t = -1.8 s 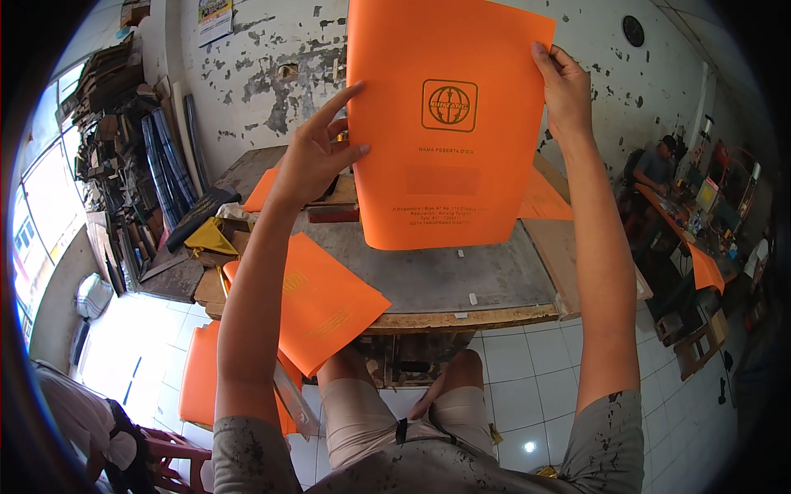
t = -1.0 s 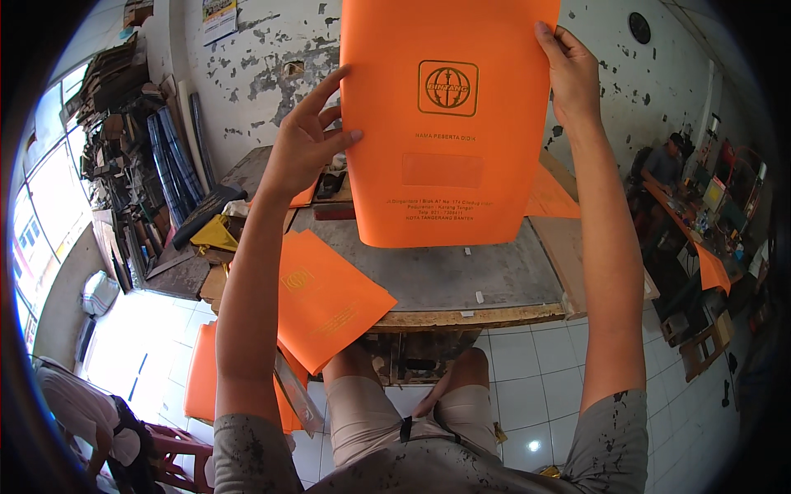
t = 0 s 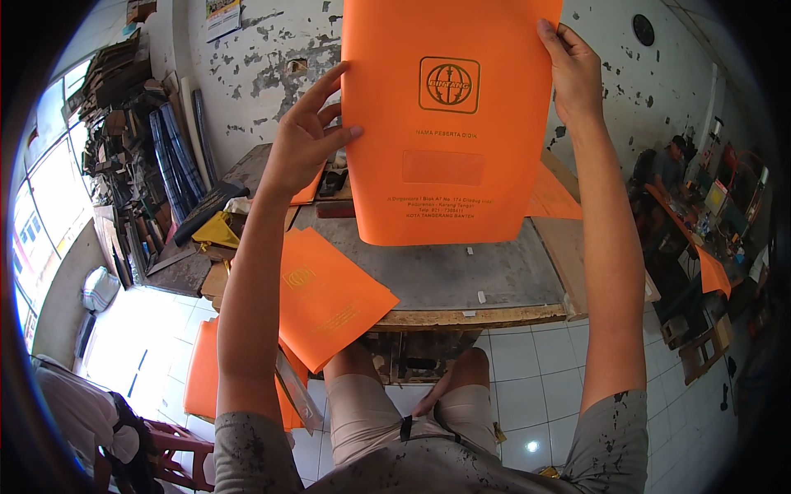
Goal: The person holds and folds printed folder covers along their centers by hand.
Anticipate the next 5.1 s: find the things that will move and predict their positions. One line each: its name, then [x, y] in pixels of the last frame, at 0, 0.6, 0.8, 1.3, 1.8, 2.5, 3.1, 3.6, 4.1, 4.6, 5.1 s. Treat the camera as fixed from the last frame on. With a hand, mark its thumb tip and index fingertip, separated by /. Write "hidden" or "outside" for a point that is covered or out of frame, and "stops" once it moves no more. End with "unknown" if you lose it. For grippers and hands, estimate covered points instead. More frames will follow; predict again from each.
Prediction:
orange folder cover with gold globe logo: [445, 111] [490, 159] [546, 231] [532, 278] stops
orange folder cover with gold globe logo: [323, 294] [323, 294] [323, 294] [315, 294] [306, 346] [326, 274] [375, 270] [382, 259] [384, 255] [393, 213] [419, 137]
left hand: [362, 130]/[346, 66] [333, 179]/[332, 134] [285, 261]/[275, 244] [284, 318]/[259, 312] [274, 381]/[269, 358] [282, 326]/[270, 301] [311, 293]/[302, 267] [312, 258]/[311, 243] unknown
right hand: [542, 26]/[531, 21] [575, 73]/[569, 67] [605, 159]/[598, 157] [547, 253]/[557, 240] [396, 354]/[371, 359] [402, 247]/[388, 245] [437, 196]/[432, 200] [456, 188]/[448, 186] [460, 184]/[449, 183] [488, 110]/[480, 115] [522, 24]/[515, 21]

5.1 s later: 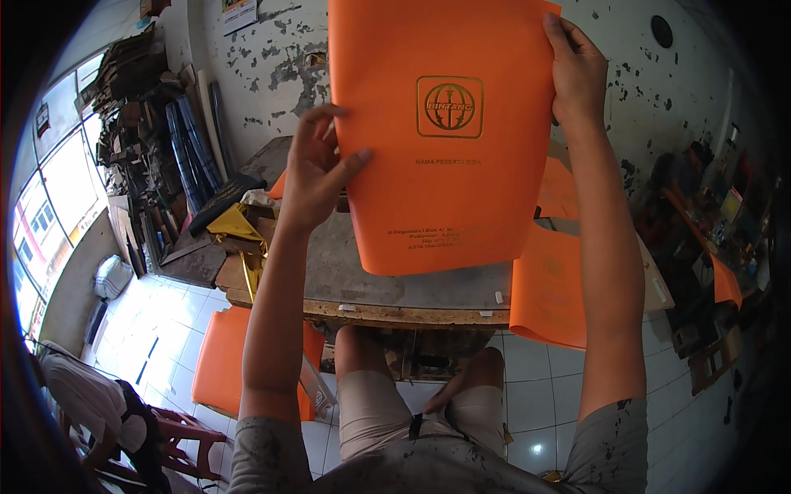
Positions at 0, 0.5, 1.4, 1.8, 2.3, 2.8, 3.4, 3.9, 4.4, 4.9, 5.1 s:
orange folder cover with gold globe logo: [445, 132] [449, 121] [434, 303] [437, 309] [438, 311] [428, 312] [426, 315] [424, 328] [422, 348] [412, 354] [411, 351]
left hand: [364, 144]/[341, 107] [379, 144]/[366, 90] [386, 336]/[369, 289] [386, 342]/[368, 298] [385, 349]/[371, 314] [393, 374]/[378, 348] [382, 376]/[376, 351] [382, 382]/[373, 357] [375, 374]/[378, 371] [360, 377]/[361, 369] [361, 367]/[356, 357]
right hand: [548, 21]/[540, 18] [553, 19]/[545, 15] [501, 211]/[496, 215] [508, 229]/[496, 224] [499, 255]/[496, 236] [484, 261]/[484, 246] [481, 266]/[480, 252] [473, 336]/[482, 314] [483, 354]/[480, 348] [473, 340]/[470, 336] [471, 342]/[467, 337]

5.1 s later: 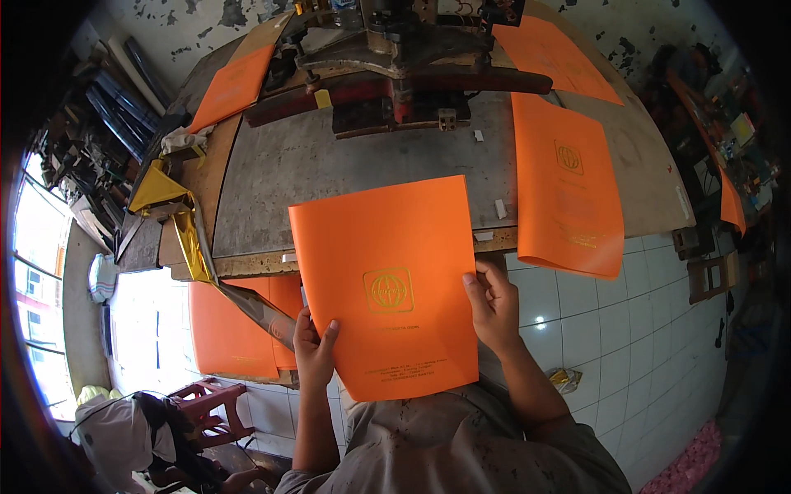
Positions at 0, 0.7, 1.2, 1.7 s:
left hand: [332, 322]/[325, 307] [334, 319]/[323, 306] [343, 322]/[334, 307] [355, 337]/[325, 309]
right hand: [466, 276]/[460, 267] [466, 274]/[460, 265] [469, 274]/[475, 254] [476, 273]/[484, 251]

